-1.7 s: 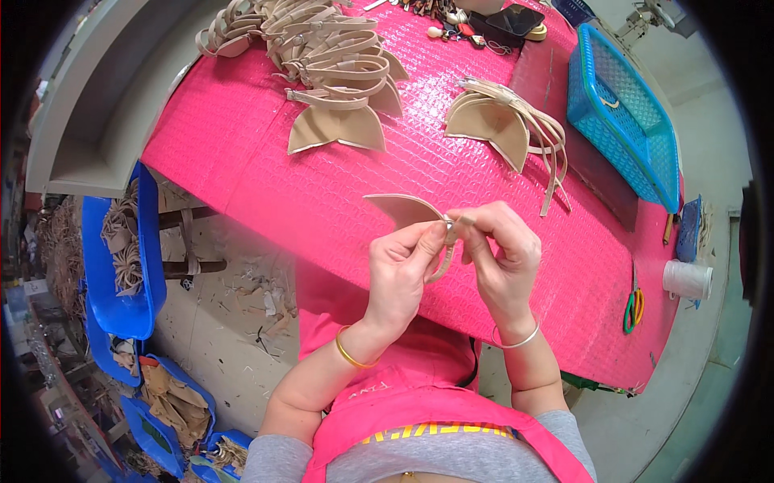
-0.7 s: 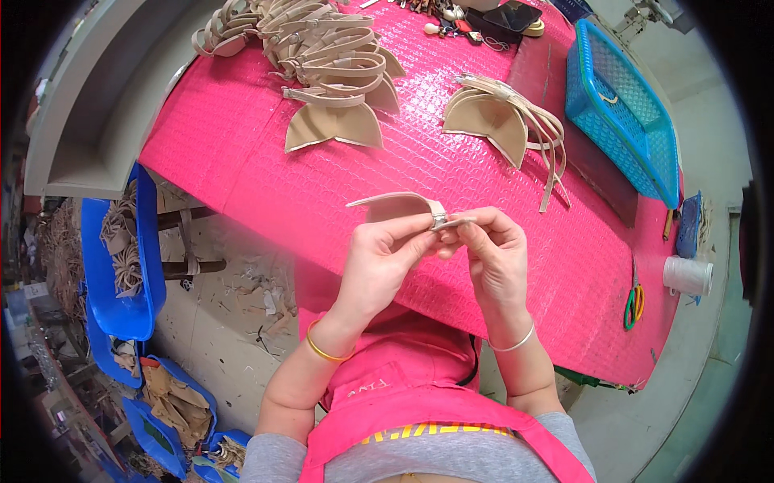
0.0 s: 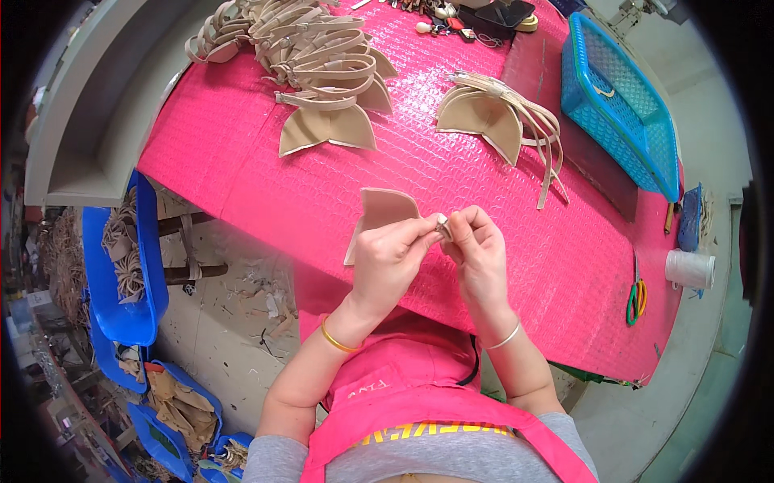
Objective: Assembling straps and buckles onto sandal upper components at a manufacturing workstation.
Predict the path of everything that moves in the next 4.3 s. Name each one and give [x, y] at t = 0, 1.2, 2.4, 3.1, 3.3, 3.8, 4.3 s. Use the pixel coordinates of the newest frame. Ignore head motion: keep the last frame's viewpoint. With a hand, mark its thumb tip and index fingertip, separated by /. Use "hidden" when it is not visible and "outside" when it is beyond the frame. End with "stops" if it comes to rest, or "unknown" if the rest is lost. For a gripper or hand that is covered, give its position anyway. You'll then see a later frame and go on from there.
beige sandal heel piece with buckle strap: [385, 213] [343, 81] [348, 88] stops
beige sandal heel piece with buckle strap: [483, 115] [480, 113] [376, 246] [360, 238] [356, 239] [369, 223] [373, 195]
left hand: [433, 232]/[434, 219] [384, 121]/[368, 89] [345, 212]/[352, 182] [336, 211]/[340, 176] [326, 206]/[331, 172] [358, 179]/[351, 150] [425, 207]/[445, 199]
right hand: [450, 217]/[450, 229] [494, 108]/[503, 88] [362, 207]/[357, 209] [351, 203]/[351, 200] [347, 197]/[344, 190] [382, 179]/[379, 175] [438, 218]/[432, 197]

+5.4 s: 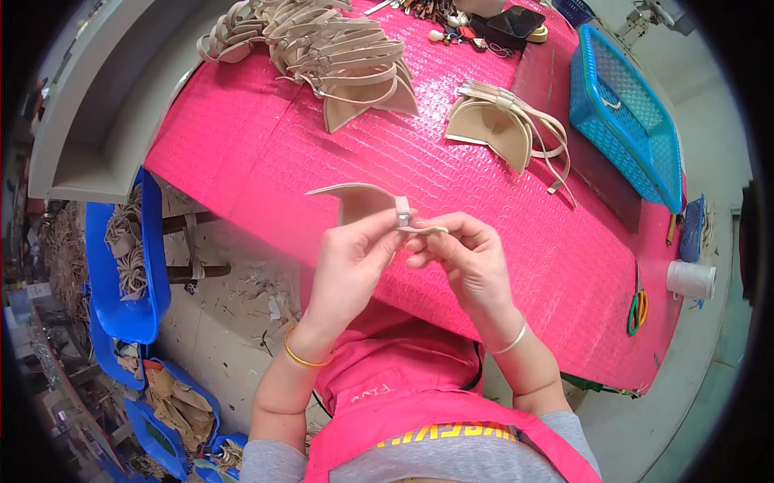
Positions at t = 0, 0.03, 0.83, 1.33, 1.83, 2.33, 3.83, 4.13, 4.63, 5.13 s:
beige sandal heel piece with buckle strap: [365, 200] [364, 198] [349, 208] [346, 203] [385, 116] [388, 130] stops
beige sandal heel piece with buckle strap: [491, 127] [491, 127] [491, 127] [491, 127] [489, 119] [415, 245] [410, 240] [388, 240] [405, 218] [405, 233]
left hand: [404, 231]/[412, 206] [401, 230]/[406, 201] [406, 232]/[409, 216] [400, 231]/[400, 224] [349, 79]/[327, 92] [410, 213]/[409, 213] [400, 201]/[399, 189] [355, 218]/[358, 213] [381, 180]/[385, 160] [395, 191]/[399, 167]
right hand: [435, 229]/[423, 226] [430, 232]/[417, 227] [414, 215]/[396, 206] [391, 188]/[379, 185] [510, 114]/[510, 99] [495, 246]/[487, 228] [444, 236]/[452, 233] [504, 294]/[492, 290] [439, 228]/[431, 213] [397, 195]/[391, 190]

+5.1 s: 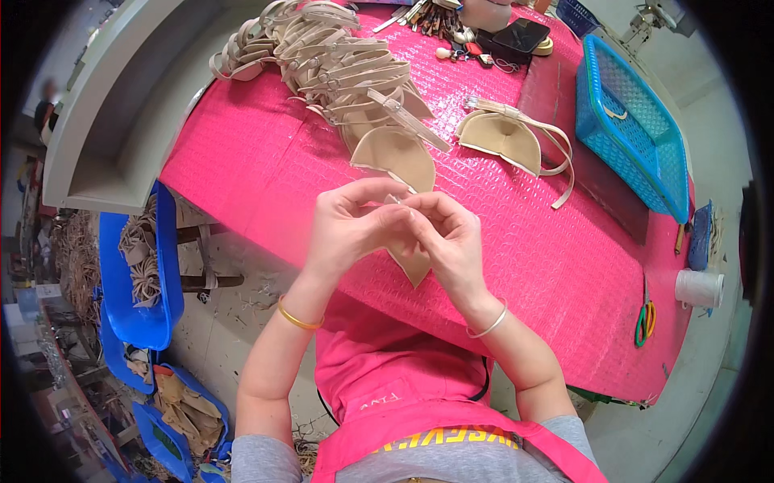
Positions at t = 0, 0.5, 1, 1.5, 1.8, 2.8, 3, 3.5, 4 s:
beige sandal heel piece with buckle strap: [411, 254] [408, 236] [405, 224] [397, 227] [407, 222] [396, 224] [392, 227] [369, 189] [367, 148]
left hand: [401, 213]/[406, 190] [377, 204]/[370, 182] [439, 235]/[461, 234] [433, 236]/[452, 236] [432, 241]/[451, 256] [427, 260]/[432, 244] [422, 257]/[423, 245] [424, 202]/[395, 160] [381, 157]/[376, 128]
right hand: [404, 217]/[399, 212] [440, 216]/[430, 213] [458, 281]/[449, 272] [450, 290]/[440, 282] [445, 256]/[447, 249] [446, 257]/[459, 264] [448, 251]/[450, 256] [414, 140]/[407, 131] [533, 166]/[535, 149]

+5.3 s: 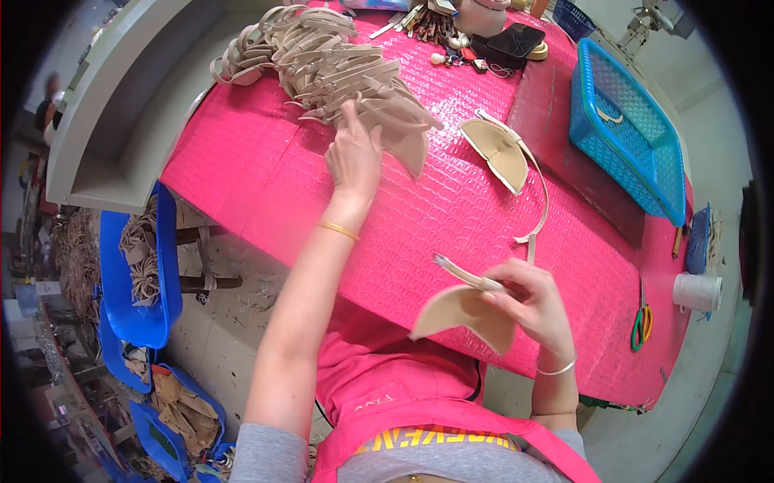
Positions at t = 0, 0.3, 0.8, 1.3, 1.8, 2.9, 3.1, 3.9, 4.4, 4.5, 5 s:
beige sandal heel piece with buckle strap: [467, 312] [417, 297] [374, 261] [370, 260] [364, 245] [373, 248] [375, 252] [402, 236] [401, 236] [403, 230] [392, 236]
left hand: [378, 127]/[351, 105] [421, 254]/[426, 235] [357, 222]/[364, 209] [353, 229]/[363, 209] [354, 201]/[351, 188] [362, 211]/[362, 188] [375, 215]/[381, 189] [418, 258]/[425, 254] [432, 248]/[445, 229] [433, 253]/[448, 232] [417, 244]/[443, 241]
right hand: [488, 296]/[488, 280] [453, 282]/[443, 271] [498, 351]/[479, 330] [473, 275]/[457, 239] [494, 349]/[482, 332] [385, 220]/[378, 219] [393, 224]/[385, 224] [423, 257]/[417, 249] [452, 286]/[439, 284] [469, 266]/[492, 231] [448, 296]/[442, 289]

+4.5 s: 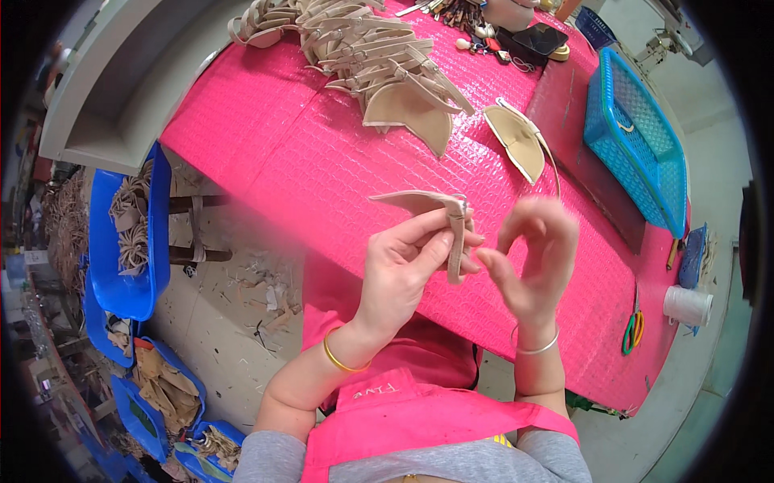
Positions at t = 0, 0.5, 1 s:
beige sandal heel piece with buckle strap: [423, 202] [410, 210] [401, 212]
left hand: [450, 231]/[464, 210] [432, 221]/[457, 220] [437, 231]/[452, 224]
right hand: [488, 246]/[517, 210] [460, 277]/[456, 269] [457, 261]/[457, 249]

